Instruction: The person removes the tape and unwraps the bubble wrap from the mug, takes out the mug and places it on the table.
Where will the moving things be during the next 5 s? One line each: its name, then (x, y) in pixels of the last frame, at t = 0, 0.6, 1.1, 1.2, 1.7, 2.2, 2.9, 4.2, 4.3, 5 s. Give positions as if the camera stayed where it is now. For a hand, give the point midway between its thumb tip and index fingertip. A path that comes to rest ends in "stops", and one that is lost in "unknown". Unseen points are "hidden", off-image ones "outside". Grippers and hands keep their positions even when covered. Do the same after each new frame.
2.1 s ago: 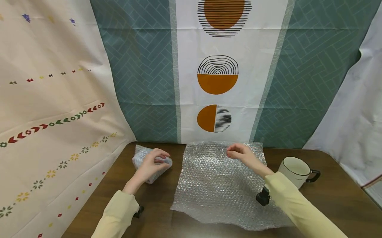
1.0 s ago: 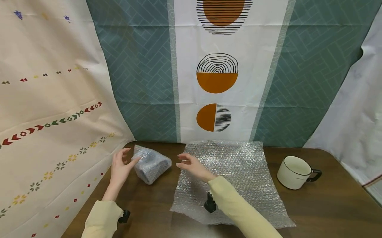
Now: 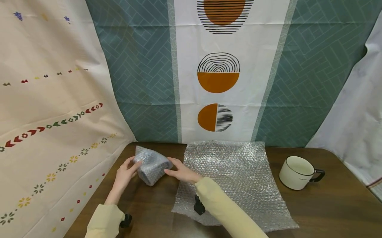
dark blue mug: (153, 167) (154, 169) (155, 169) (156, 169) (162, 163) (171, 161) (189, 162) (217, 169) (219, 170) (223, 174)
folded bubble wrap sheet: (153, 165) (154, 167) (155, 167) (156, 167) (163, 161) (171, 159) (189, 160) (217, 167) (219, 168) (223, 173)
left hand: (136, 159) (137, 160) (139, 160) (140, 160) (148, 153) (157, 150) (177, 151) (204, 160) (205, 160) (210, 166)
right hand: (165, 164) (166, 164) (167, 163) (167, 163) (172, 156) (182, 153) (202, 154) (231, 160) (233, 160) (237, 164)

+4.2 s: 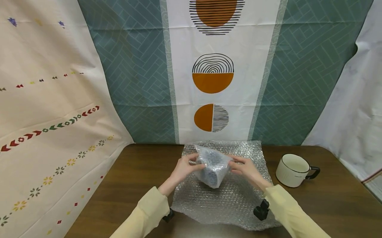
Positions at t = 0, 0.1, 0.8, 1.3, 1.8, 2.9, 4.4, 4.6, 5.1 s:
dark blue mug: (213, 169) (215, 169) (219, 173) stops
folded bubble wrap sheet: (213, 167) (215, 167) (219, 172) stops
left hand: (200, 160) (202, 160) (206, 165) (204, 166) (200, 162) (205, 163) (211, 183) stops

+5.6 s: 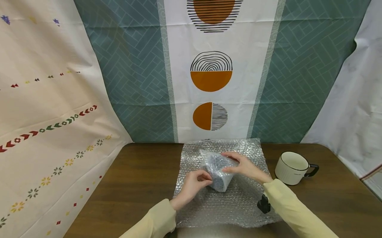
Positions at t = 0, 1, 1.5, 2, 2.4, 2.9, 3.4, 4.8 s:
clear tape strip: (213, 182) (214, 187) (210, 186) (206, 182) (205, 181) (205, 182) (205, 182) hidden
left hand: (211, 181) (210, 182) (208, 182) (204, 179) (201, 173) (202, 165) (204, 165) (206, 165)
right hand: (221, 162) (220, 162) (221, 162) (221, 162) (221, 162) (221, 162) (221, 162) (229, 156)

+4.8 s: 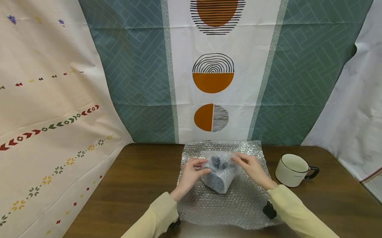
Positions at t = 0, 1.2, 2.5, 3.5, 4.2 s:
right hand: (230, 157) (249, 151) (250, 148) (228, 158) (221, 165)

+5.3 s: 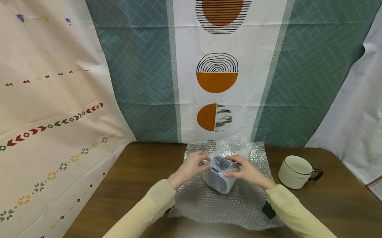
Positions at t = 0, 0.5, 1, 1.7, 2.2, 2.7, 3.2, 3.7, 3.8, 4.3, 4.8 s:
left hand: (209, 165) (209, 163) (208, 161) (199, 154) (188, 154) (183, 158) (180, 159) (177, 152) (177, 150) (185, 146) (202, 154)

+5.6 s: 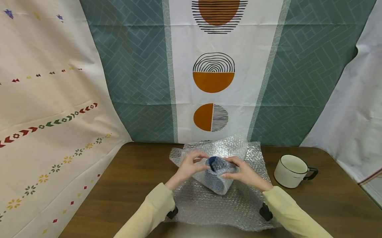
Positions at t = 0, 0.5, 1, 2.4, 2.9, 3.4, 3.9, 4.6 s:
folded bubble wrap sheet: (215, 168) (215, 168) (216, 168) (222, 172) (224, 174) stops
right hand: (222, 167) (222, 167) (222, 163) (239, 165) (249, 171) (260, 181) (262, 194) (256, 176)

